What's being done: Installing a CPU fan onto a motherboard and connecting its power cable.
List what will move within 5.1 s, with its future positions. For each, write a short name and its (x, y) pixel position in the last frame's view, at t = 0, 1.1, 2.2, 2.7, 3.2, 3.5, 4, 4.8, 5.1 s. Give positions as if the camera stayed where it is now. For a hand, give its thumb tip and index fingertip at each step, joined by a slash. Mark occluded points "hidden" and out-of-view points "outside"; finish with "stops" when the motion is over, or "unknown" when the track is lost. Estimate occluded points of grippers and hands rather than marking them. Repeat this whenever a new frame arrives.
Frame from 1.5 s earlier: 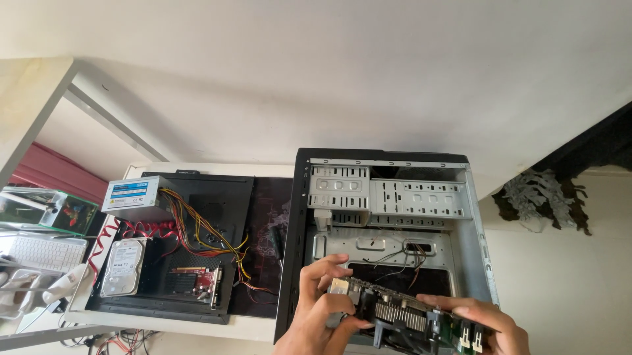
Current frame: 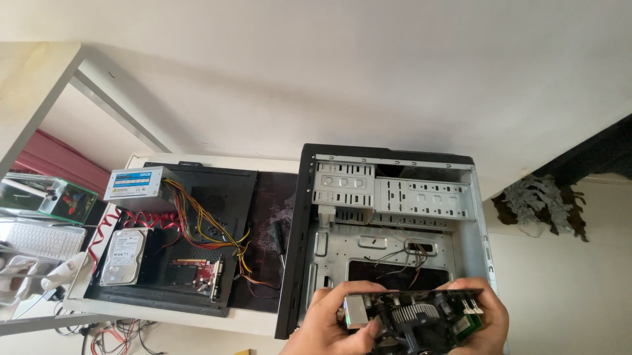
black motherboard with Intel CPU fan: (413, 320) (402, 310) (405, 310) (403, 303) (400, 296) (400, 294) (397, 293) (394, 292) (401, 299)
left hand: (378, 322)/(381, 290) (386, 321)/(383, 288) (374, 322)/(385, 287) (355, 325)/(383, 286) (354, 317)/(379, 275) (354, 313)/(378, 274) (355, 310)/(374, 277) (359, 304)/(371, 276) (390, 310)/(381, 287)
right hand: (433, 326)/(447, 293) (395, 316)/(409, 322) (401, 327)/(418, 320) (400, 325)/(422, 318) (390, 304)/(407, 307) (395, 308)/(405, 305) (393, 308)/(402, 308) (385, 309)/(399, 293) (428, 314)/(410, 313)

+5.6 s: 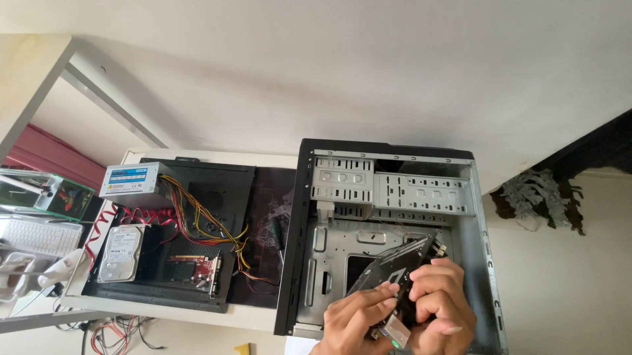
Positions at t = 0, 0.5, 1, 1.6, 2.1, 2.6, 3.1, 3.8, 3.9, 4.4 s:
black motherboard with Intel CPU fan: (400, 288) (402, 291) (399, 294) (392, 295) (399, 299) (406, 308) (403, 311) (392, 304) (391, 304) (390, 308)
left hand: (388, 308)/(390, 303) (396, 308)/(377, 292) (373, 306)/(360, 288) (356, 275)/(349, 265) (385, 310)/(370, 287) (401, 330)/(379, 303) (400, 323)/(379, 302) (386, 321)/(372, 297) (383, 319)/(369, 297) (380, 328)/(369, 304)
right hand: (456, 328)/(419, 324) (452, 308)/(419, 303) (471, 290)/(473, 243) (425, 314)/(422, 254) (426, 341)/(421, 257) (404, 313)/(390, 290) (402, 308)/(390, 292) (387, 326)/(379, 290) (382, 323)/(377, 290) (386, 328)/(375, 299)

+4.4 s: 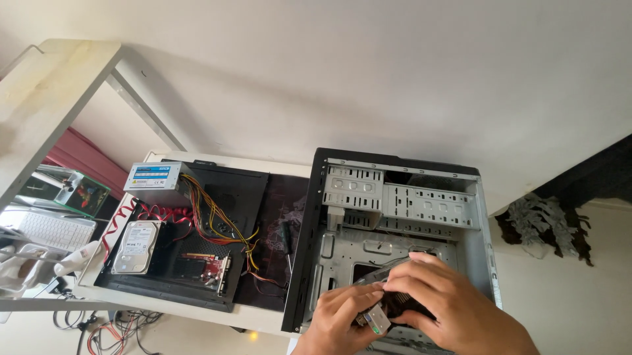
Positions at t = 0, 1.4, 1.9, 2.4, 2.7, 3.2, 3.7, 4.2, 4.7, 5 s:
black motherboard with Intel CPU fan: (397, 299) (391, 297) (392, 296) (390, 296) (389, 293) (384, 294) (384, 298) (386, 302) (384, 286) (387, 282)
left hand: (387, 316)/(377, 294) (364, 253)/(358, 253) (357, 251)/(363, 243) (360, 249)/(360, 251) (354, 258)/(341, 242) (357, 270)/(343, 265) (358, 270)/(341, 273) (365, 274)/(342, 269) (343, 248)/(335, 256) (348, 261)/(341, 259)
right hand: (392, 319)/(384, 290) (424, 300)/(411, 286) (422, 297)/(408, 287) (420, 297)/(407, 286) (425, 289)/(413, 275) (418, 295)/(410, 287) (436, 274)/(442, 241) (421, 263)/(413, 261) (433, 278)/(415, 252) (428, 288)/(420, 261)

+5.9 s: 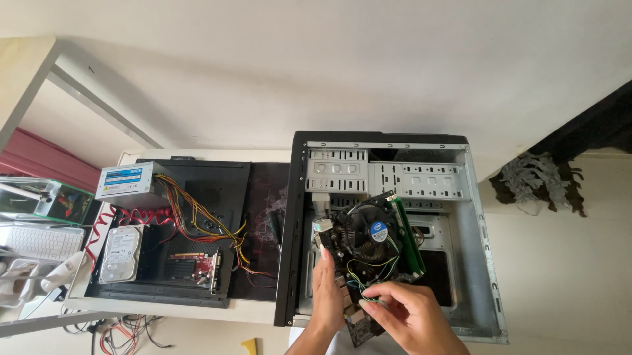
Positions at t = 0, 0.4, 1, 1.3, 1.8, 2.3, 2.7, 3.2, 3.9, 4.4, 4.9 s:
black motherboard with Intel CPU fan: (370, 264) (361, 260) (354, 260) (358, 262) (384, 271) (395, 290) (394, 288) (362, 266) (349, 254) (340, 252) (343, 251)
left hand: (323, 251)/(328, 250) (314, 249)/(314, 251) (301, 246)/(305, 249) (306, 247)/(307, 249) (331, 267)/(349, 267) (387, 283)/(379, 274) (389, 283)/(380, 268) (343, 254)/(330, 248) (337, 259)/(329, 244) (330, 254)/(324, 248) (334, 248)/(320, 236)
right hand: (365, 307)/(361, 299) (408, 306)/(402, 285) (432, 292)/(420, 286) (439, 305)/(428, 279) (391, 319)/(407, 320) (368, 255)/(387, 252) (373, 253)/(392, 259) (402, 283)/(420, 259) (370, 264)/(379, 253) (387, 254)/(379, 254) (408, 265)/(394, 254)

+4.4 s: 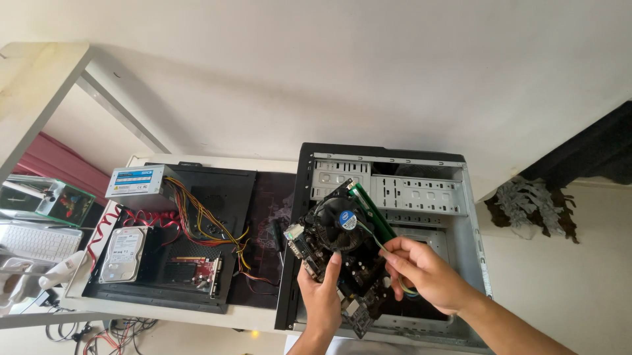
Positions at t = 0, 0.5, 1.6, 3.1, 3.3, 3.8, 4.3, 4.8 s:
black motherboard with Intel CPU fan: (344, 254) (346, 254) (385, 285) (383, 286) (383, 286) (375, 280) (390, 260) (390, 258)
left hand: (334, 255)/(328, 251) (339, 249)/(325, 239) (384, 272)/(378, 265) (378, 272)/(372, 267) (381, 276)/(375, 268) (378, 277)/(368, 274) (399, 306)/(365, 258) (394, 299)/(369, 254)
right hand: (388, 258)/(380, 258) (408, 270)/(395, 259) (373, 266)/(383, 268) (368, 264)/(381, 260) (369, 266)/(383, 264) (369, 266)/(386, 267) (401, 300)/(400, 296) (400, 292)/(403, 286)

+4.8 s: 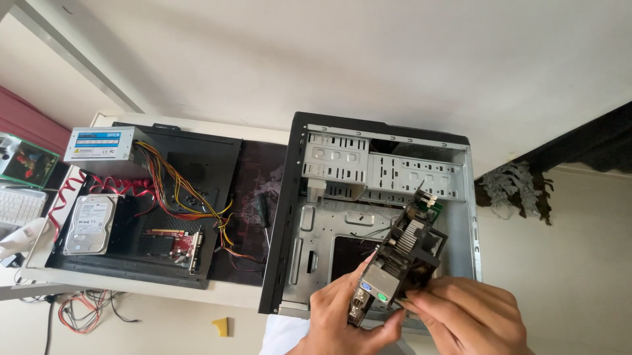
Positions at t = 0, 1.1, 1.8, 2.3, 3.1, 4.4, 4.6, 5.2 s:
black motherboard with Intel CPU fan: (397, 259) (386, 265) (385, 265) (384, 265) (385, 262) stops
left hand: (398, 305)/(373, 254) (394, 280)/(351, 288) (393, 280)/(377, 279) (391, 281)/(357, 289) (391, 285)/(372, 278) (391, 280)/(369, 279) (393, 281)/(370, 279) (391, 281)/(373, 273)
right hand: (406, 299)/(411, 293) (400, 272)/(394, 266) (400, 285)/(396, 274) (399, 284)/(395, 275) (401, 286)/(402, 285) (403, 282)/(400, 278) stops

